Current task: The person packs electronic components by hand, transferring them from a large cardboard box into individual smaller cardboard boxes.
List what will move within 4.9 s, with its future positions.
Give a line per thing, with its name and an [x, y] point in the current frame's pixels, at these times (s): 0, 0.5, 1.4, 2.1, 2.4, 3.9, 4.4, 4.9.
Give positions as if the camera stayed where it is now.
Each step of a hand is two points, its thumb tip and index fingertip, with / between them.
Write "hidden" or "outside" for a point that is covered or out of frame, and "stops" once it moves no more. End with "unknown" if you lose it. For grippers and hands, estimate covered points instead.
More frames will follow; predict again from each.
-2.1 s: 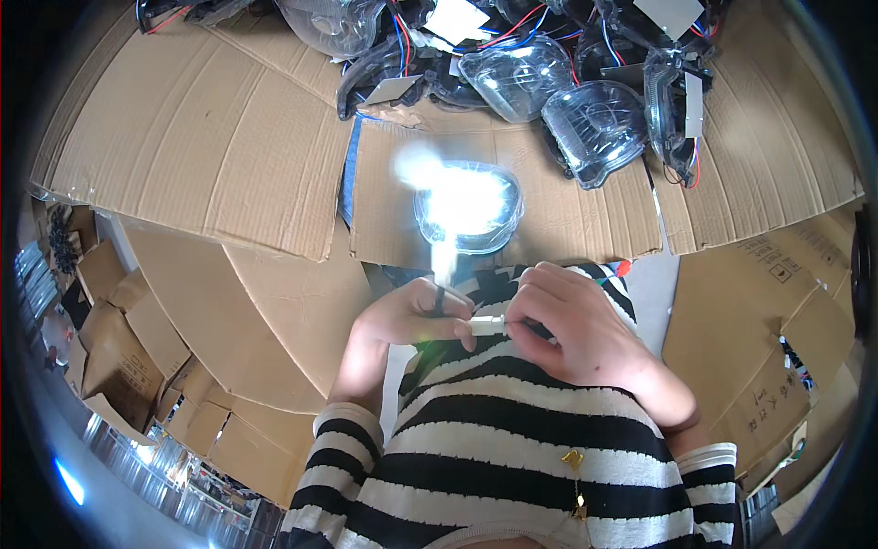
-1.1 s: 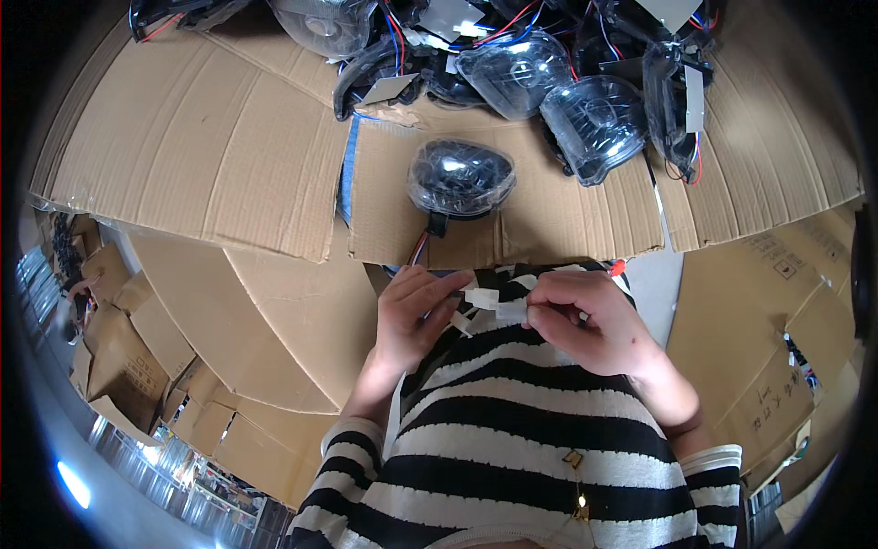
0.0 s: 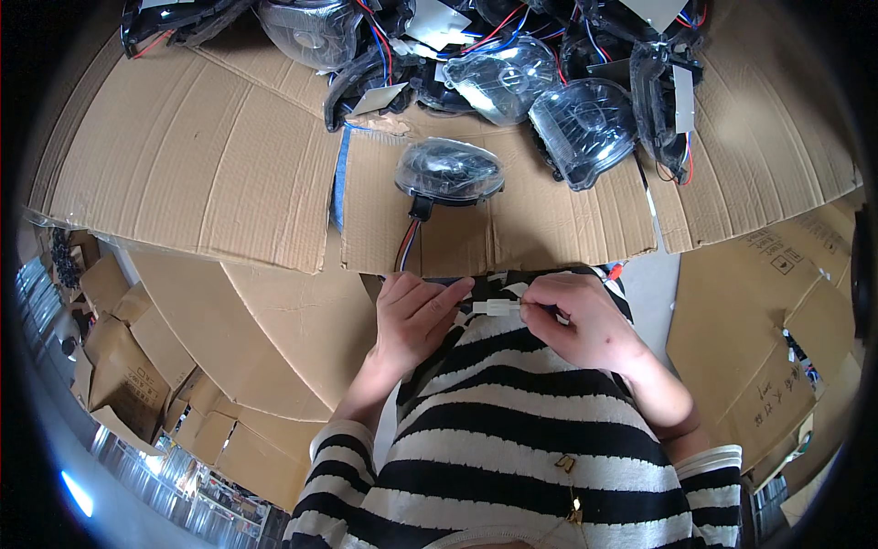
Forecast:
clear-lens headlamp with wires: [450, 172] [340, 300] hidden hidden hidden hidden hidden hidden
clear-lens headlamp with wires: [366, 85] [366, 85] [366, 85] [359, 108] [396, 170] [463, 194] [460, 203] [464, 215]
white test plug with wires: [506, 309] [568, 297] [529, 294] [564, 282] [553, 338] [536, 298] [550, 342] [538, 349]
left hand: [450, 306]/[465, 281] [189, 470]/[144, 440] [358, 185]/[342, 153] [413, 106]/[415, 106] [423, 234]/[437, 227] [463, 298]/[478, 266] [453, 313]/[466, 290] [426, 342]/[447, 331]
right hand: [530, 311]/[537, 312] [591, 305]/[587, 310] [553, 303]/[550, 299] [580, 286]/[578, 294] [580, 337]/[576, 336] [557, 313]/[557, 311] [578, 345]/[578, 344] [564, 346]/[567, 341]

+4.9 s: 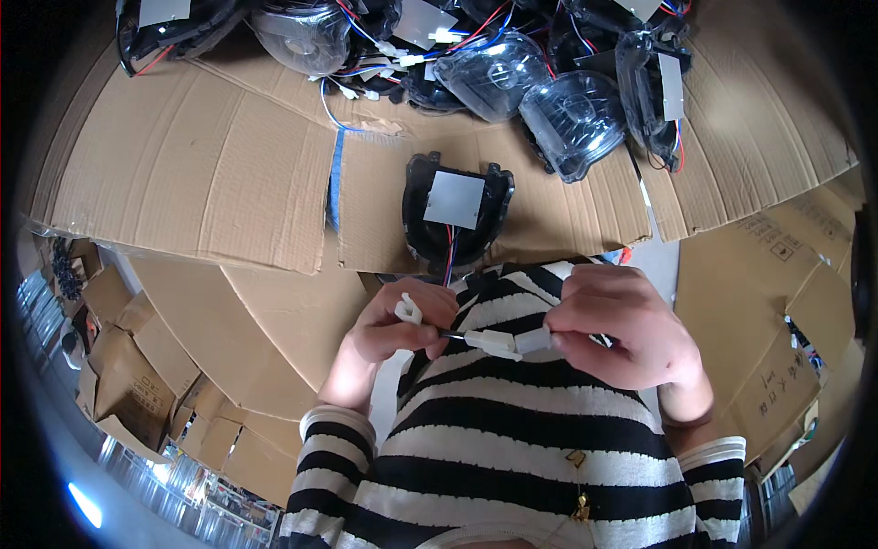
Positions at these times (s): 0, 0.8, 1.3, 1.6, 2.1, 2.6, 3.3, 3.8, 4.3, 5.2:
clear-lens headlamp with wires: [456, 210] [452, 226] [208, 284] hidden hidden hidden hidden hidden hidden hidden
clear-lens headlamp with wires: [573, 124] [573, 124] [573, 124] [573, 124] [575, 109] [557, 75] [532, 77] [503, 192] [491, 191] [490, 173]
white test plug with wires: [534, 340] [583, 295] [580, 351] [593, 344] [606, 331] [609, 322] [600, 334] [588, 341] [600, 361] [616, 315]
left hand: [423, 337]/[444, 326] [341, 321]/[372, 296] [149, 325]/[156, 319] [214, 261]/[216, 258] [581, 183]/[598, 168] [546, 98]/[556, 75] [576, 104]/[570, 97] [472, 220]/[483, 211] [479, 206]/[508, 187] [499, 278]/[500, 284]
right hand: [560, 337]/[562, 332] [614, 304]/[614, 298] [602, 353]/[607, 346] [616, 348]/[619, 341] [622, 342]/[624, 334] [627, 331]/[630, 323] [619, 345]/[622, 334] [610, 348]/[617, 341] [621, 372]/[625, 362] [645, 312]/[647, 310]

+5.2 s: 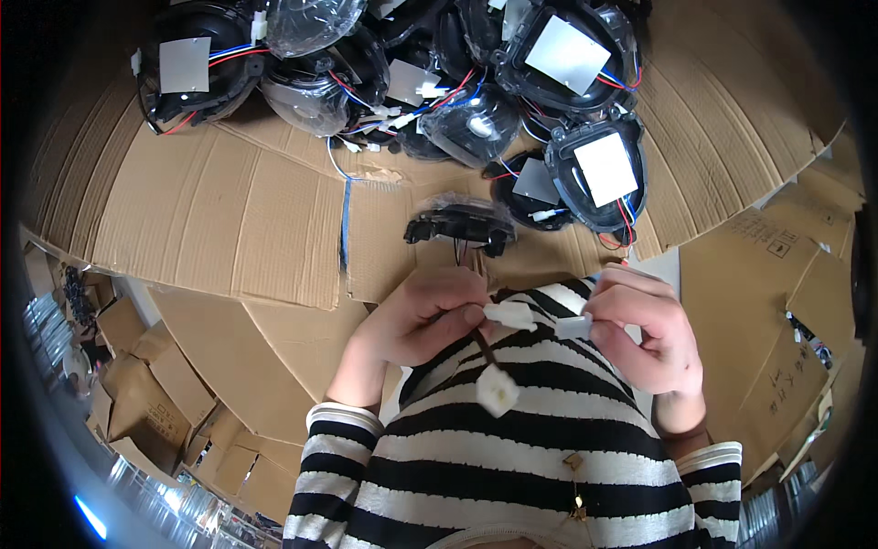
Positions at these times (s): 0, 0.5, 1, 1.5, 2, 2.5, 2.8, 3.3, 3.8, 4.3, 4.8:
clear-lens headlamp with wires: [461, 225] [475, 226] [469, 231] [457, 232] [450, 228] [452, 226] [449, 229] [435, 251] [216, 322] hidden hidden
white test plug with wires: [572, 328] [542, 354] [547, 346] [595, 338] [564, 371] [565, 358] [574, 332] [578, 363] [587, 358] [604, 343] [620, 356]
left hand: [478, 305]/[478, 310] [500, 338]/[496, 338] [486, 336]/[480, 340] [473, 315]/[489, 303] [466, 302]/[473, 287] [455, 300]/[453, 287] [453, 318]/[453, 306] [437, 363]/[441, 345] [170, 362]/[170, 355] [356, 268]/[353, 250] [598, 213]/[603, 208]
right hand: [599, 324]/[597, 322] [554, 351]/[558, 345] [568, 347]/[573, 341] [617, 343]/[610, 335] [584, 376]/[584, 370] [592, 361]/[591, 359] [599, 347]/[600, 343] [600, 360]/[599, 357] [604, 369]/[597, 357] [624, 348]/[625, 343] [639, 360]/[642, 355]

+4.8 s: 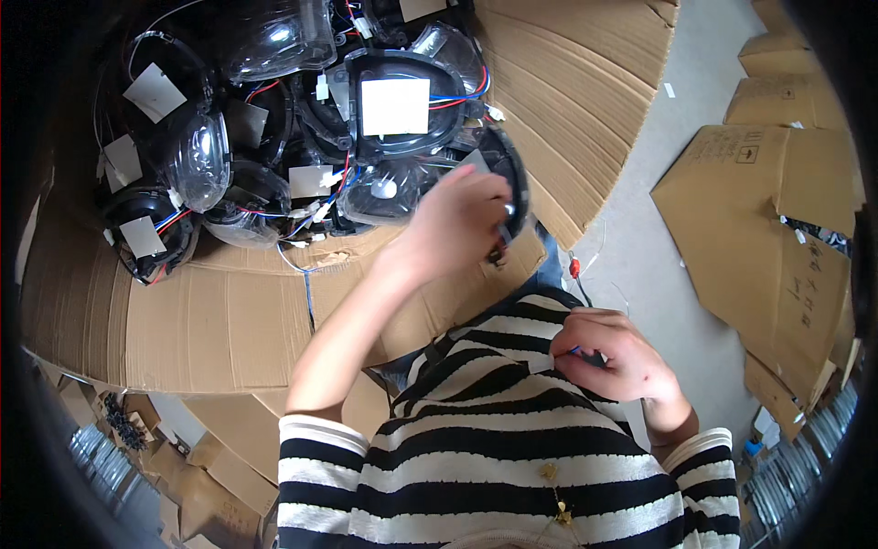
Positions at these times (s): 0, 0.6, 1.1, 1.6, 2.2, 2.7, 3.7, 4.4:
clear-lens headlamp with wires: [494, 185] [350, 300] [347, 308] [355, 294] [345, 299] [342, 302] [319, 405] hidden
white test plug with wires: [540, 364] [458, 395] [423, 376] [419, 354] [452, 368] [451, 363] [481, 362] [463, 374]
left hand: [491, 229]/[495, 222] [350, 323]/[349, 285] [384, 356]/[390, 332] [387, 352]/[387, 318] [377, 366]/[380, 354] [379, 373]/[375, 361] [235, 503]/[226, 494] [247, 422]/[259, 417]
right hand: [567, 360]/[564, 356] [486, 395]/[476, 386] [443, 372]/[433, 364] [442, 353]/[439, 345] [473, 359]/[465, 362] [477, 363]/[472, 361] [500, 357]/[494, 360] [488, 370]/[488, 366]

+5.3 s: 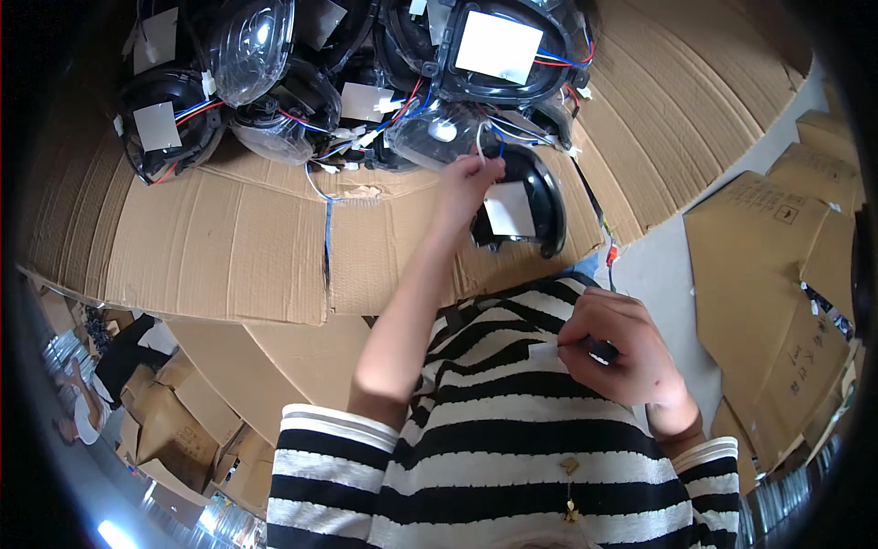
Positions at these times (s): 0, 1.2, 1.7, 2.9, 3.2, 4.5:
clear-lens headlamp with wires: [519, 203] [387, 243] [406, 237] [391, 242] [388, 241] hidden
white test plug with wires: [543, 353] [505, 341] [494, 332] [534, 350] [527, 339] [535, 351]
left hand: [502, 166]/[502, 168] [437, 300]/[458, 290] [451, 316]/[463, 287] [423, 319]/[417, 304] [419, 310]/[417, 300] [246, 316]/[247, 313]
right hand: [568, 350]/[572, 347] [535, 336]/[532, 333] [518, 333]/[518, 327] [558, 345]/[562, 345] [547, 339]/[552, 339] [565, 351]/[566, 348]

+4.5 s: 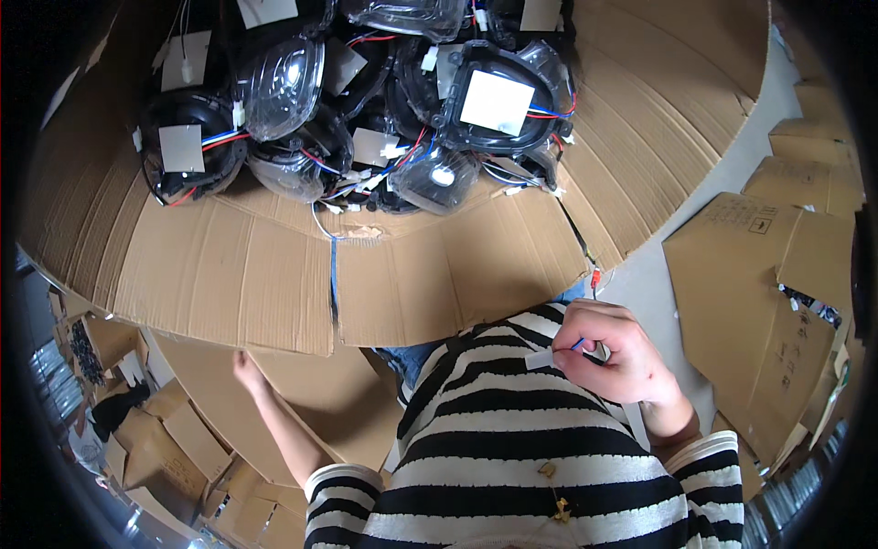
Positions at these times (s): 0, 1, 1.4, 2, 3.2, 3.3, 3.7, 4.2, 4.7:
clear-lens headlamp with wires: [497, 104] [513, 248] [438, 253] [434, 249] [433, 263] [433, 267] [424, 255] [226, 397] hidden
white test plug with wires: [539, 360] [549, 356] [523, 364] [519, 345] [544, 352] [541, 349] [539, 324] [569, 332] [548, 345]
left hand: [245, 348]/[245, 345] [470, 209]/[481, 202] [457, 282]/[467, 257] [469, 322]/[485, 282] [461, 332]/[472, 312] [460, 333]/[471, 312] [448, 336]/[466, 314] [154, 506]/[144, 489] [240, 355]/[237, 353]
right hand: [564, 358]/[565, 354] [569, 357]/[574, 351] [548, 358]/[547, 356] [536, 347]/[538, 338] [563, 348]/[568, 347] [560, 347]/[566, 345] [560, 327]/[567, 327] [588, 331]/[590, 330] [571, 341]/[574, 339]

